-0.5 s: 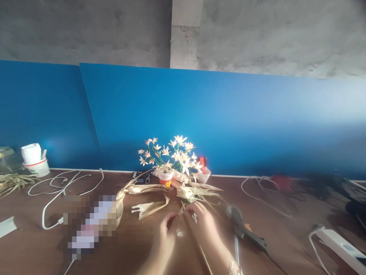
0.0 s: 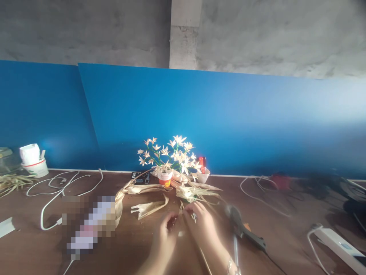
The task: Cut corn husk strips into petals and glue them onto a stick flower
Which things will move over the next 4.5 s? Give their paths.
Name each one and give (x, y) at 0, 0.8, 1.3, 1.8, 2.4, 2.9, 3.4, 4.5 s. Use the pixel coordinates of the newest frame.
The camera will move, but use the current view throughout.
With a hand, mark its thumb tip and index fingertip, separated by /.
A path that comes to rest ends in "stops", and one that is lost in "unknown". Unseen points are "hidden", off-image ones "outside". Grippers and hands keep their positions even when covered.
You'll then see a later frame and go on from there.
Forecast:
corn husk flower on a thin stick: (180, 210) (181, 212) (183, 200) (181, 202) (169, 202) (178, 210) (178, 211) (175, 202)
black hot glue gun: (241, 228) (241, 228) (241, 228) (241, 228) (241, 228) (241, 228) (239, 227) (192, 220)
left hand: (181, 217)/(183, 220) (181, 214)/(180, 224) (184, 199)/(184, 207) (180, 206)/(177, 202) (174, 204)/(172, 208) (182, 214)/(176, 224) (184, 213)/(178, 221) (177, 206)/(173, 213)
right hand: (187, 212)/(186, 216) (187, 204)/(183, 211) (186, 194)/(184, 202) (186, 198)/(182, 204) (185, 207)/(182, 212) (181, 203)/(178, 210) (258, 238)/(244, 217) (183, 218)/(186, 226)

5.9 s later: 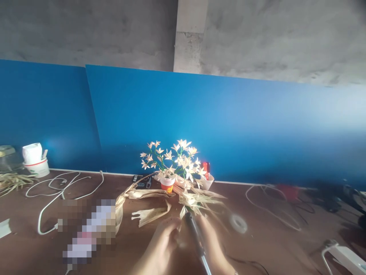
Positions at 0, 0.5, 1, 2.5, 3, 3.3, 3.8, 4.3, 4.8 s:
corn husk flower on a thin stick: (182, 215) (183, 215) (183, 215) (175, 218) (179, 231) (182, 242) (175, 220) (169, 203) (168, 204)
black hot glue gun: hidden (191, 231) (190, 231) (201, 232) (206, 229) (210, 228) (209, 236) (242, 231) (243, 234)
left hand: (179, 221)/(177, 224) (179, 218)/(180, 223) (182, 219)/(182, 225) (186, 240)/(185, 246) (189, 249)/(182, 251) (183, 237)/(180, 239) (183, 242)/(179, 247) (165, 210)/(166, 207) (166, 209)/(167, 209)

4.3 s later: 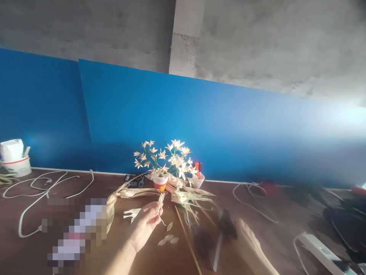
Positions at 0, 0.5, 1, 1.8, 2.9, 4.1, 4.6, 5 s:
corn husk flower on a thin stick: (161, 201) (160, 202) (162, 204) (165, 205) (167, 203) (166, 206) (166, 205) (172, 199)
small corn husk petal: (170, 226) (170, 226) (168, 217) (166, 201) (167, 200) (167, 203) (167, 203) hidden
left hand: (157, 207)/(158, 205) (158, 207)/(159, 207) (160, 208)/(159, 208) (165, 207)/(166, 213) (166, 208)/(165, 214) (165, 210)/(165, 215) (165, 209)/(164, 215) (171, 215)/(168, 222)
right hand: (236, 236)/(233, 228) (180, 228)/(174, 229) (176, 227)/(170, 228) (168, 203)/(170, 207) (167, 203)/(170, 208) (167, 211)/(170, 211) (168, 210)/(168, 206) unknown

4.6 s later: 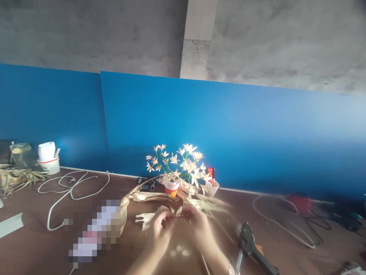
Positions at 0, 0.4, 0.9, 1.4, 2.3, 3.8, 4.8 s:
corn husk flower on a thin stick: (178, 213) (185, 206) (179, 213) (185, 211) (184, 217) (180, 213) (179, 212)
black hot glue gun: (251, 245) (251, 245) (251, 245) (251, 245) (251, 245) (195, 240) (196, 239)
left hand: (177, 217)/(176, 223) (183, 225)/(180, 231) (178, 217)/(176, 223) (175, 212)/(173, 222) (184, 224)/(183, 233) (175, 219)/(176, 226) (175, 219)/(177, 223)

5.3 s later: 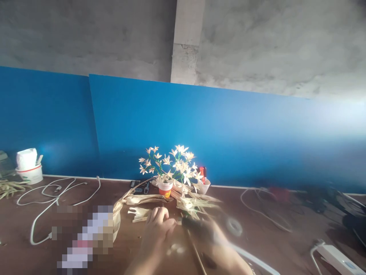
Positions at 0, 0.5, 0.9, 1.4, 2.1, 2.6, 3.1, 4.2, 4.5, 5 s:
corn husk flower on a thin stick: (170, 208) (167, 206) (168, 207) (167, 208) (170, 212) (172, 212) (175, 215) stops
black hot glue gun: (199, 232) (237, 235) stops
small corn husk petal: (169, 251) (169, 251) (169, 251) (169, 251) (174, 210) (175, 209) (177, 212) hidden hidden hidden
left hand: (171, 220)/(174, 226) (169, 212)/(170, 215) (170, 213)/(171, 217) (169, 213)/(169, 218) (168, 215)/(171, 219) (173, 217)/(174, 222) (176, 221)/(178, 222) (174, 225)/(179, 223) (173, 226)/(179, 225) (174, 223)/(179, 221)
right hand: (191, 233)/(189, 232) (246, 242)/(239, 232) (226, 237)/(219, 234) (172, 249)/(168, 252) (172, 222)/(172, 221) (179, 214)/(177, 219) (179, 219)/(175, 221) (181, 218)/(178, 218) stops

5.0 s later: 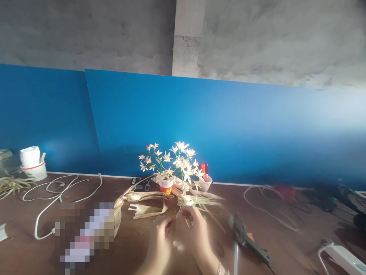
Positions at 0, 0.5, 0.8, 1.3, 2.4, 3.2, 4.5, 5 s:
left hand: (175, 221)/(180, 219) (178, 218)/(180, 223) (181, 218)/(183, 223) (173, 220)/(175, 222) (172, 220)/(174, 224) (173, 219)/(175, 224) (181, 221)/(179, 228) (187, 216)/(183, 220)
right hand: (182, 215)/(180, 214) (183, 209)/(181, 213) (181, 214)/(180, 219) (179, 217)/(179, 223) (179, 222)/(176, 224) (180, 215)/(179, 221) (182, 211)/(181, 222) unknown

